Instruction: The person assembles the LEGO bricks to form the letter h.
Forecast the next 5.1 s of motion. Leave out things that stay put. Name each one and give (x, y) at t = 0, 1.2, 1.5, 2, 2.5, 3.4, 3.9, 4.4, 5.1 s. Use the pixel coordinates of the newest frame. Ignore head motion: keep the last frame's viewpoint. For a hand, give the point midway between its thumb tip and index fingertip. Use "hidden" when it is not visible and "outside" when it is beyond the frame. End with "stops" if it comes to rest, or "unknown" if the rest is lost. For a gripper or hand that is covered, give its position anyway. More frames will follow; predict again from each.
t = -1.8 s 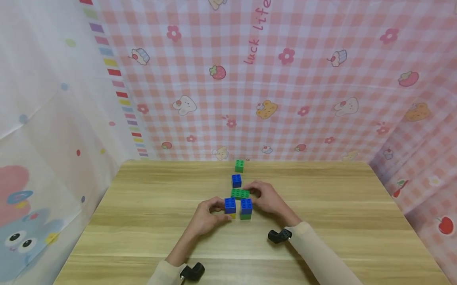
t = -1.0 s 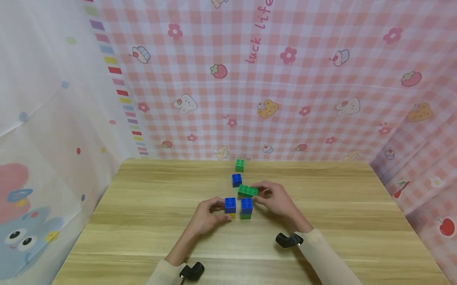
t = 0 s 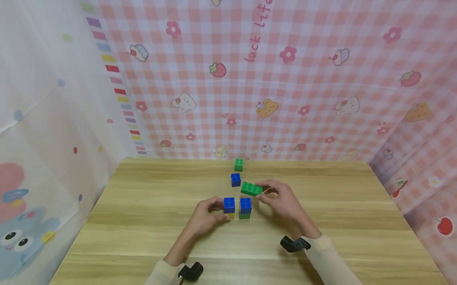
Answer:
long green 2x4 brick: (251, 189) (244, 191) (241, 193) (239, 194) (237, 196) (235, 199) stops
left hand: (228, 209) (228, 209) (229, 208) (228, 204) (228, 198) (230, 199) stops
right hand: (253, 189) (247, 190) (244, 192) (241, 193) (240, 194) (239, 197) (239, 197) (240, 198) (244, 200)

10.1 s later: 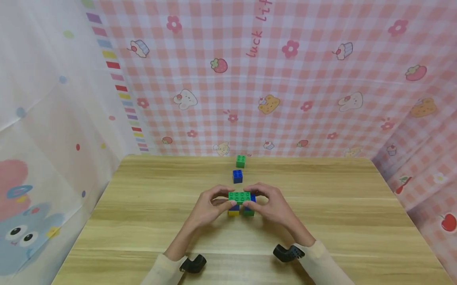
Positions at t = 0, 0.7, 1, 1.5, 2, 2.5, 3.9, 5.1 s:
right hand: (241, 195) (241, 195) (241, 194) (244, 184) (247, 176) (247, 174) (235, 175) (241, 175)

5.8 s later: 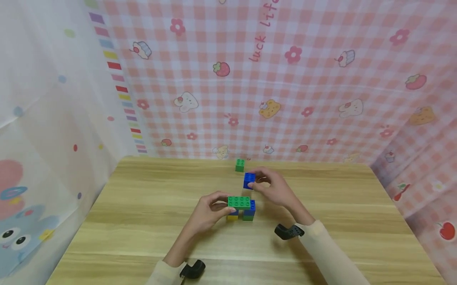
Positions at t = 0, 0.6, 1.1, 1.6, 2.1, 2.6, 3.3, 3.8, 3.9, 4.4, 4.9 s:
blue 2x2 brick: (249, 180) (247, 183) (243, 188) (237, 192) (235, 195) stops
right hand: (246, 178) (244, 181) (240, 184) (235, 188) (232, 192) (231, 193) (231, 194) (231, 194) (232, 194) (237, 198) (239, 200)

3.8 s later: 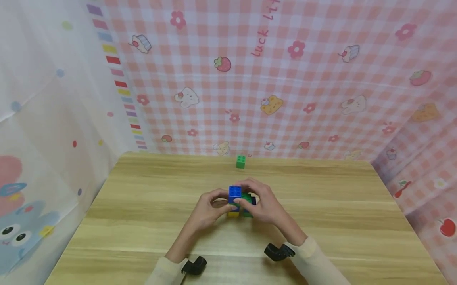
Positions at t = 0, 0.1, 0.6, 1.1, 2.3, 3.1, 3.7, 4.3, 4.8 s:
long green 2x4 brick: (243, 199) (243, 199) (243, 201) (243, 201) (256, 199) (259, 199) stops
blue 2x2 brick: (235, 194) (235, 194) (235, 194) (235, 194) (249, 192) stops
blue-on-yellow brick stack: (233, 212) (234, 212) (234, 212) (234, 213) (246, 210) stops
blue-on-green brick stack: (248, 213) (248, 213) (250, 212) (250, 212) (262, 210) stops
left hand: (234, 198) (234, 199) (234, 199) (234, 199) (223, 181) (227, 169) (234, 162) (240, 158) (243, 160)
right hand: (232, 191) (233, 191) (238, 195) (240, 197) (252, 196) stops

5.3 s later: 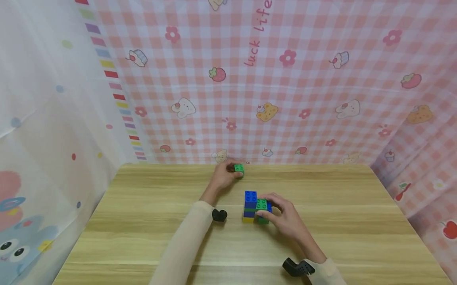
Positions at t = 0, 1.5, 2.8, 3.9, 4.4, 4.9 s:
green 2x2 brick: (239, 169) (235, 177) (236, 183) (245, 184) (249, 187) (250, 189)
left hand: (240, 167) (235, 175) (237, 179) (246, 182) (250, 185) (251, 186)

